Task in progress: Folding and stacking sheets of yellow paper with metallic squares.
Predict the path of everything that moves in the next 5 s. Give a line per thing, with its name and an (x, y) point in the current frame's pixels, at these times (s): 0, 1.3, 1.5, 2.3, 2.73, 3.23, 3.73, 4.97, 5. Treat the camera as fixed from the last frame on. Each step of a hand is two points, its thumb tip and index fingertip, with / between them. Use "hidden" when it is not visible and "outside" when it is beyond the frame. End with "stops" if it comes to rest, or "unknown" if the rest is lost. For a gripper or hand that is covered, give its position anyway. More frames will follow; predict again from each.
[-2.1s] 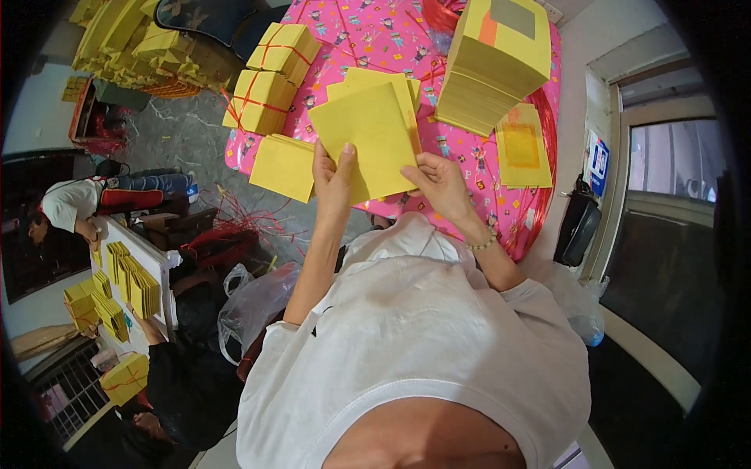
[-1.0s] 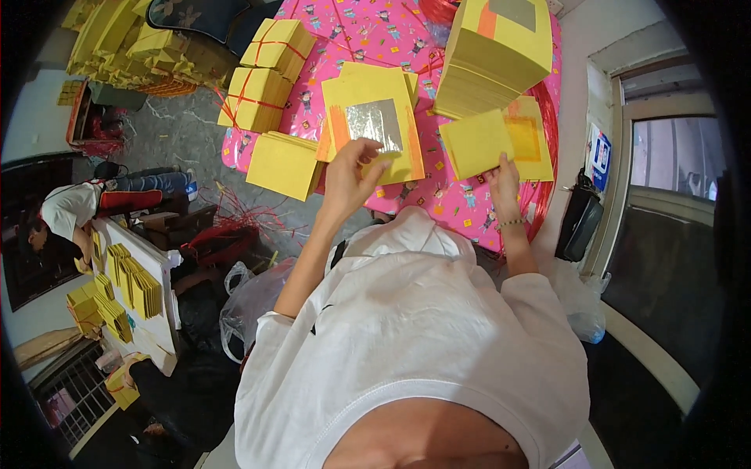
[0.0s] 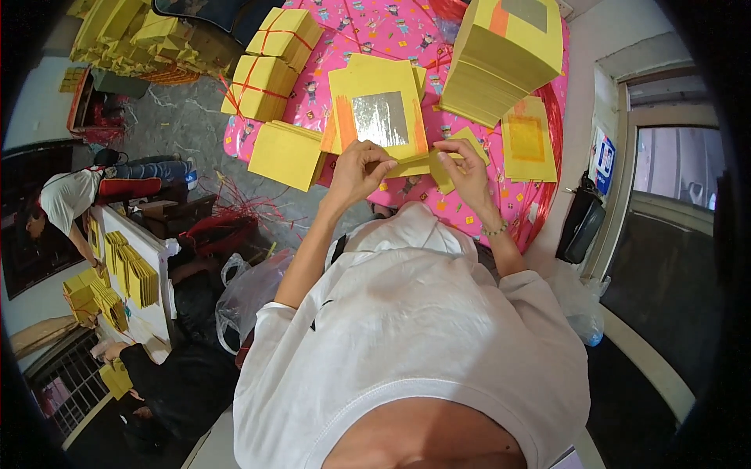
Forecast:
yellow paper with silver square: (379, 120) (377, 116) (377, 107) (401, 138) (401, 138) (404, 137) (410, 135) (405, 150) (405, 150)
left hand: (394, 166)/(389, 164) (389, 161)/(391, 147) (372, 143)/(373, 128) (384, 131)/(380, 107) (387, 122)/(386, 102) (393, 126)/(389, 102) (394, 128)/(388, 102) (388, 131)/(387, 107) (388, 131)/(386, 108)
right hand: (444, 154)/(440, 145) (424, 148)/(422, 136) (414, 140)/(429, 107) (404, 152)/(402, 125) (408, 138)/(406, 113) (410, 143)/(410, 109) unknown

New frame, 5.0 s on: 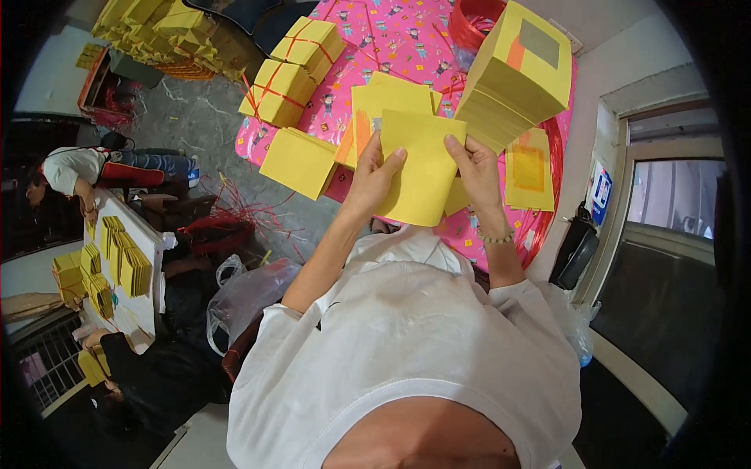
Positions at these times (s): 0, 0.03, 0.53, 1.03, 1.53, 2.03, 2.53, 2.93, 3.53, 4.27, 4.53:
yellow paper with silver square: (419, 168) (419, 167) (411, 166) (412, 159) (445, 168) (585, 151) (485, 179) (480, 179) (490, 172) stops
yellow paper with silver square: (373, 111) (373, 111) (373, 111) (373, 111) (373, 111) (373, 111) (373, 111) (373, 111) (373, 111) (413, 136) (412, 138)
left hand: (405, 148)/(405, 126) (405, 148)/(404, 126) (395, 149)/(393, 130) (384, 148)/(381, 129) (403, 157)/(404, 138) (414, 154)/(413, 139) (401, 161)/(399, 150) (392, 168)/(391, 156) (401, 195)/(404, 171) (401, 185)/(398, 180) (400, 184)/(397, 178)
right hand: (450, 140)/(439, 135) (449, 142)/(438, 138) (428, 184)/(423, 176) (430, 192)/(428, 191) (445, 167)/(440, 170) (483, 190)/(478, 180) (469, 197)/(466, 194) (464, 193)/(466, 196) (470, 190)/(486, 191) (444, 184)/(441, 173) (443, 184)/(440, 174)

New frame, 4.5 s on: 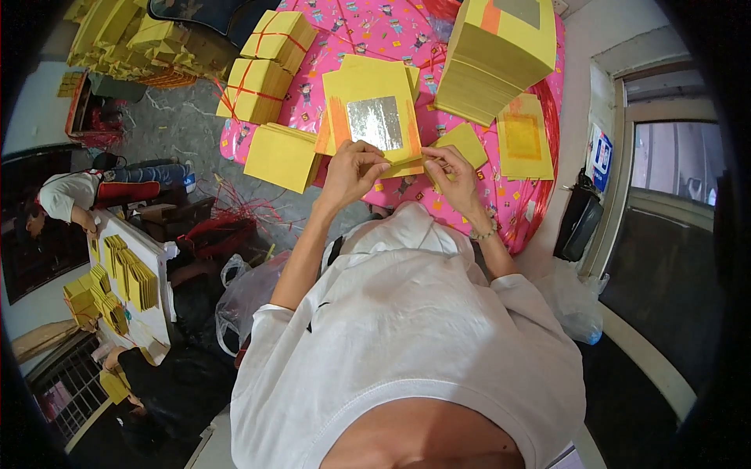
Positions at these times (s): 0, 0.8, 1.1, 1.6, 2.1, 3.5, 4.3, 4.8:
yellow paper with silver square: (374, 122) (370, 113) (391, 125) (399, 146) (401, 154) (408, 152) (402, 159) (404, 160)
left hand: (384, 167)/(381, 161) (374, 156)/(380, 140) (374, 153)/(378, 133) (388, 150)/(364, 117) (399, 151)/(390, 125) (399, 146)/(395, 132) (388, 145)/(385, 127) (387, 147)/(384, 127)
right hand: (430, 163)/(425, 152) (416, 143)/(419, 119) (408, 146)/(420, 96) (412, 154)/(412, 122) (419, 142)/(421, 119) (421, 150)/(432, 116) (438, 139)/(425, 138) (424, 164)/(416, 159)

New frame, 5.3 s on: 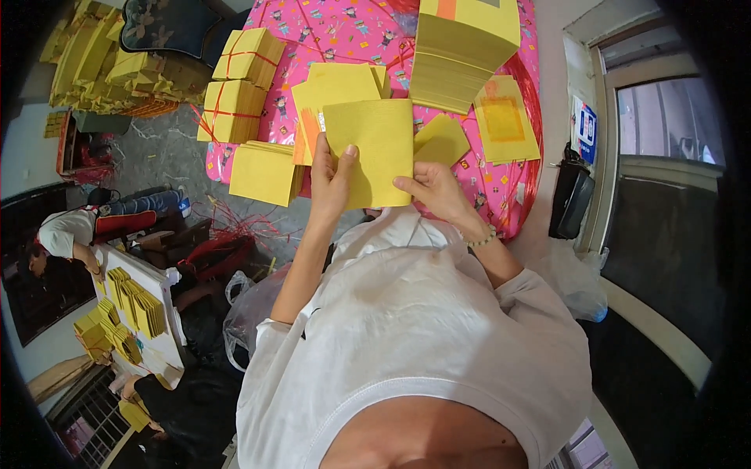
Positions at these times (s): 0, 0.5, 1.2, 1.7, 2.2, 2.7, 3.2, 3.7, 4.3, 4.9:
yellow paper with silver square: (371, 154) (397, 157) (454, 156) (433, 148) (430, 147) (422, 139) stops
yellow paper with silver square: (319, 103) (319, 103) (319, 103) (319, 103) (319, 103) (319, 103) (334, 128) (337, 128) (340, 133) (352, 161)
left hand: (355, 146)/(349, 129) (375, 151)/(373, 137) (382, 146)/(380, 131) (370, 157)/(367, 141) (367, 163)/(364, 147) (368, 181)/(363, 162) (364, 173)/(362, 168) (362, 170)/(359, 166) (349, 153)/(352, 160) (353, 150)/(330, 124)
right hand: (398, 179)/(390, 174) (423, 158)/(415, 157) (479, 164)/(473, 157) (455, 151)/(456, 149) (453, 148)/(458, 148) (459, 146)/(475, 149) (417, 152)/(418, 149) (408, 158)/(407, 154) (376, 159)/(385, 114) (382, 158)/(384, 126)

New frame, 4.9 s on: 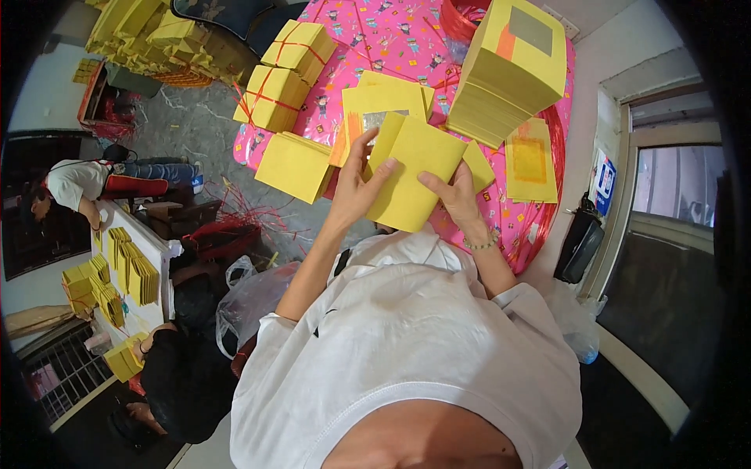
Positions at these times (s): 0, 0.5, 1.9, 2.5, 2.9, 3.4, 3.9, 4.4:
yellow paper with silver square: (417, 172) (424, 169) (422, 174) (417, 169) (418, 168) (429, 177) (420, 185) (423, 190)
left hand: (395, 163)/(377, 133) (406, 167)/(402, 145) (418, 166)/(413, 144) (413, 149)/(409, 138) (412, 150)/(408, 142) (421, 163)/(413, 137) (409, 172)/(404, 148) (408, 175)/(400, 149)
right hand: (421, 176)/(427, 146) (427, 173)/(434, 146) (435, 171)/(446, 143) (431, 144)/(426, 135) (433, 143)/(426, 135) (452, 146)/(440, 138) (446, 163)/(436, 161) (436, 199)/(428, 190)

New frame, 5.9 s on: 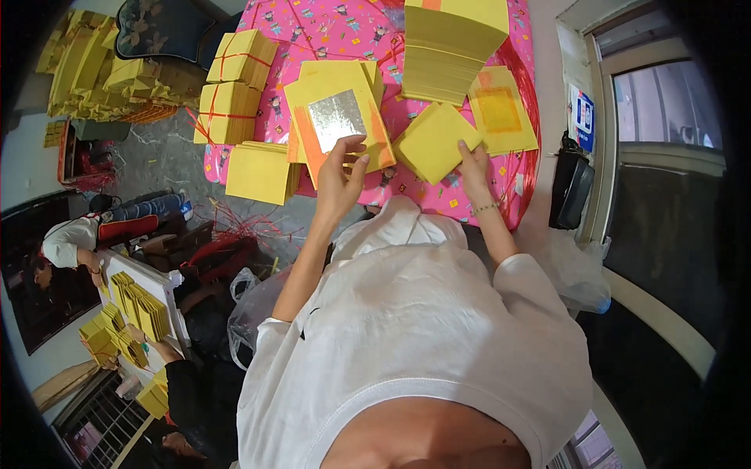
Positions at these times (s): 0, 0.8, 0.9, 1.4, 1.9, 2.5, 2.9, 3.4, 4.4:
yellow paper with silver square: (438, 142) (427, 143) (424, 143) (410, 131) stops
yellow paper with silver square: (336, 117) (336, 117) (336, 117) (336, 117) (337, 119) (337, 120) (336, 118) (349, 128) (372, 143)
left hand: (367, 158)/(363, 140) (372, 172)/(365, 154) (373, 176)/(367, 157) (361, 176)/(360, 163) (359, 168)/(358, 162) (358, 167)/(356, 162) (343, 153)/(343, 154) (332, 141)/(337, 141) (352, 135)/(352, 114)
right hand: (463, 143)/(463, 137) (444, 139)/(458, 136) (444, 141)/(460, 137) (440, 136)/(451, 125) (402, 150)/(397, 143) (402, 152)/(398, 146) (387, 157)/(393, 141) (363, 158)/(363, 113) (376, 142)/(379, 118)

